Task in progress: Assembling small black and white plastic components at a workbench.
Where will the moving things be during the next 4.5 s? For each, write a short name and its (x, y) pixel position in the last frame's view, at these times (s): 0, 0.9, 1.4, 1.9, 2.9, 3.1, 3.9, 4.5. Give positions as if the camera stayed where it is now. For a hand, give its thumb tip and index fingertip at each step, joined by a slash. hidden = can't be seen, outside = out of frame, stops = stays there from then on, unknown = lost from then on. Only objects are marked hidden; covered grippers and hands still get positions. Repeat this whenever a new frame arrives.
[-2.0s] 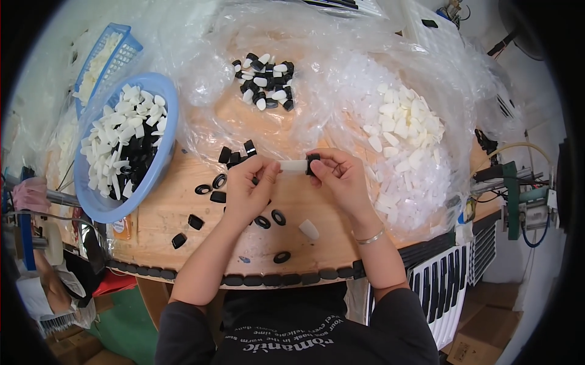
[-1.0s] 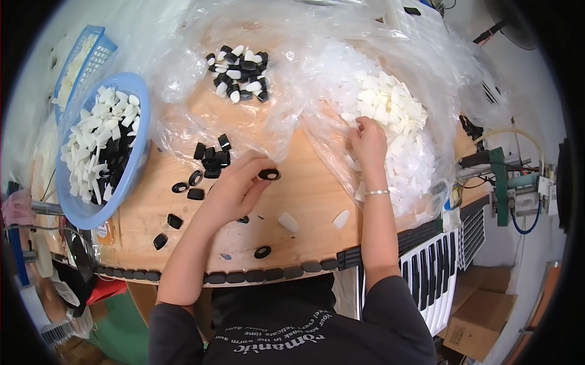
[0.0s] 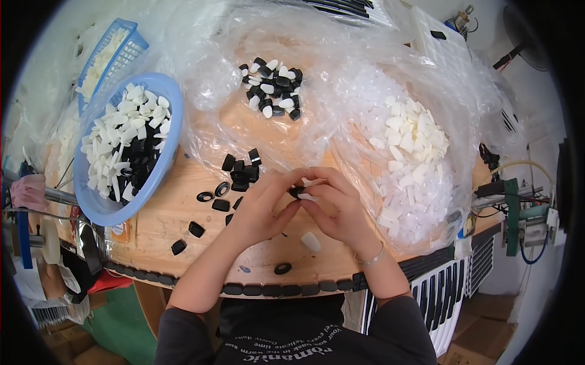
black oval plastic cap: (296, 192) (306, 183) (305, 188) (300, 191) (304, 193) (304, 194) (307, 196) (306, 200)
white plastic blade insert: (304, 195) (320, 183) (318, 185) (310, 188) (306, 190) (306, 194) (306, 196) hidden
left hand: (294, 201)/(306, 170) (289, 190)/(292, 187) (295, 194)/(297, 188) (290, 197)/(294, 189) (287, 195)/(295, 184) (289, 197)/(297, 186) (286, 199)/(295, 188) (284, 201)/(294, 192)
right hand: (306, 200)/(306, 191) (309, 193)/(306, 182) (307, 199)/(323, 168) (304, 201)/(322, 177) (306, 202)/(312, 192) (305, 204)/(311, 194) (304, 205)/(310, 195) (301, 211)/(306, 201)

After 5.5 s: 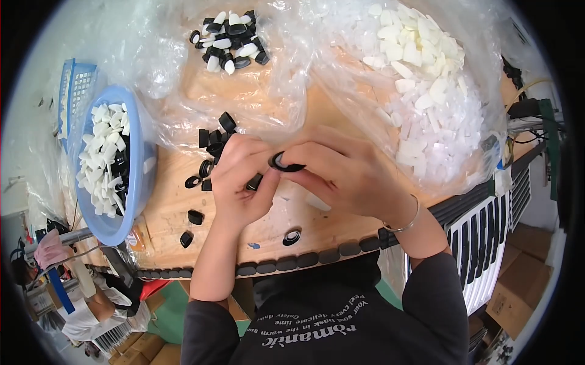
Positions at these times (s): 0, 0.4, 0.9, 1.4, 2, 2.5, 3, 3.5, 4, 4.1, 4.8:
black oval plastic cap: (285, 162) (281, 157) (278, 155) (285, 154) (277, 158) (272, 160) (274, 159) (244, 143) (257, 138) (259, 137) (263, 158)
white plastic blade insert: (282, 161) (280, 155) (277, 153) (283, 153) (275, 158) (270, 159) (256, 151) (244, 143) (257, 138) (259, 137) (260, 157)
left hand: (274, 166)/(278, 155) (277, 161)/(272, 143) (268, 157)/(268, 145) (280, 161)/(269, 141) (272, 158)/(262, 140) (269, 161)/(260, 141) (271, 164)/(262, 139) (258, 151)/(234, 128) (262, 148)/(245, 125) (263, 147)/(248, 124) (269, 158)/(244, 144)
right hand: (293, 175)/(290, 162) (288, 170)/(287, 157) (289, 169)/(286, 156) (295, 166)/(295, 160) (284, 171)/(290, 163) (278, 177)/(279, 163) (276, 177)/(280, 162) (406, 86)/(404, 74) (403, 102)/(400, 98) (401, 101)/(399, 98) (274, 159)/(282, 154)

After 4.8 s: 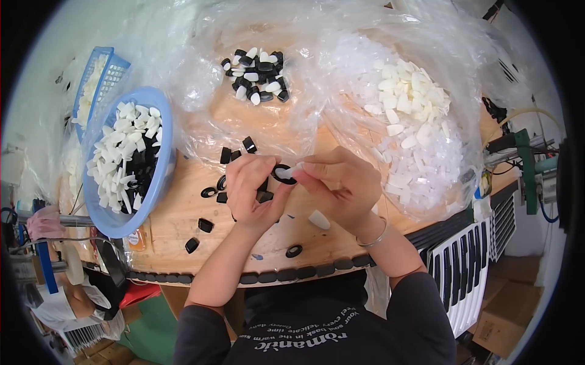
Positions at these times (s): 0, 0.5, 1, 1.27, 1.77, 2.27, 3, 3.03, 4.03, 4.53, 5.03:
black oval plastic cap: (284, 174) (284, 177) (284, 178) (285, 180) (286, 182) (287, 184) (284, 185) (285, 186) (286, 187) (281, 182) (289, 178)
translucent flat plastic piece: (293, 171) (294, 181) (292, 179) (293, 177) (293, 180) (296, 184) (293, 188) (292, 189) (284, 195) (317, 160) hidden
left hand: (286, 177)/(274, 160) (286, 181)/(274, 162) (288, 180)/(275, 164) (288, 182)/(275, 166) (286, 181)/(275, 167) (287, 183)/(276, 168) (282, 185)/(273, 171) (282, 185)/(273, 171) (278, 186)/(272, 171) (287, 181)/(271, 165) (286, 179)/(281, 162)
right hand: (297, 174)/(307, 169) (293, 187)/(304, 183) (292, 187)/(304, 185) (294, 183)/(306, 183) (292, 188)/(308, 191) (297, 193)/(308, 193) (293, 198)/(304, 196) (293, 199)/(302, 197) (295, 206)/(290, 208) (319, 161)/(326, 156) (308, 181)/(308, 176)

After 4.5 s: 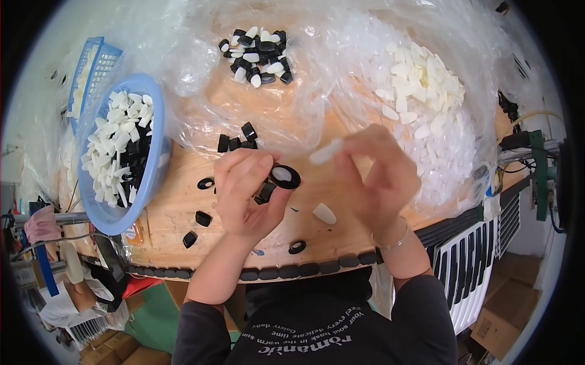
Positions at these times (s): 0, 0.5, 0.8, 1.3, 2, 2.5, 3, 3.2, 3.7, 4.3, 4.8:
black oval plastic cap: (284, 176) (293, 171) (302, 177) (293, 176) (288, 174) (264, 157) (279, 164) (294, 170) (292, 170) (293, 174) (291, 177)
white plastic blade insert: (282, 174) (291, 169) (290, 170) (288, 170) (285, 172) (262, 156) (277, 162) (292, 168) (291, 169) (292, 172) (288, 175)
translucent flat plastic piece: (325, 152) hidden hidden hidden hidden hidden (316, 136) (313, 167) (303, 174) stops
left hand: (291, 175)/(272, 158) (290, 171)/(284, 154) (296, 177)/(295, 161) (292, 176)/(287, 159) (281, 174)/(280, 157) (271, 160)/(250, 140) (282, 166)/(268, 146) (294, 171)/(282, 152) (292, 173)/(283, 153) (294, 174)/(285, 156) (289, 177)/(282, 159)
right hand: (327, 154)/(336, 148) (314, 175)/(314, 170) (317, 183)/(315, 176) (304, 182)/(307, 174) (300, 190)/(296, 181) (320, 162)/(325, 157) (317, 148)/(318, 131) (317, 164)/(323, 149) (301, 183)/(312, 179) (305, 180)/(316, 179) (304, 186)/(312, 184)

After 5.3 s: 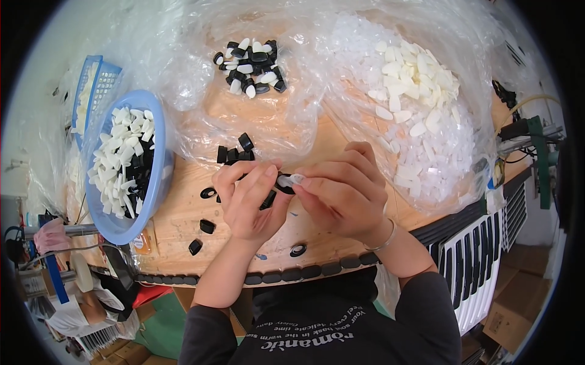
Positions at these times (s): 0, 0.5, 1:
right hand: (299, 185)/(308, 184) (297, 193)/(307, 199) (304, 186)/(311, 191)

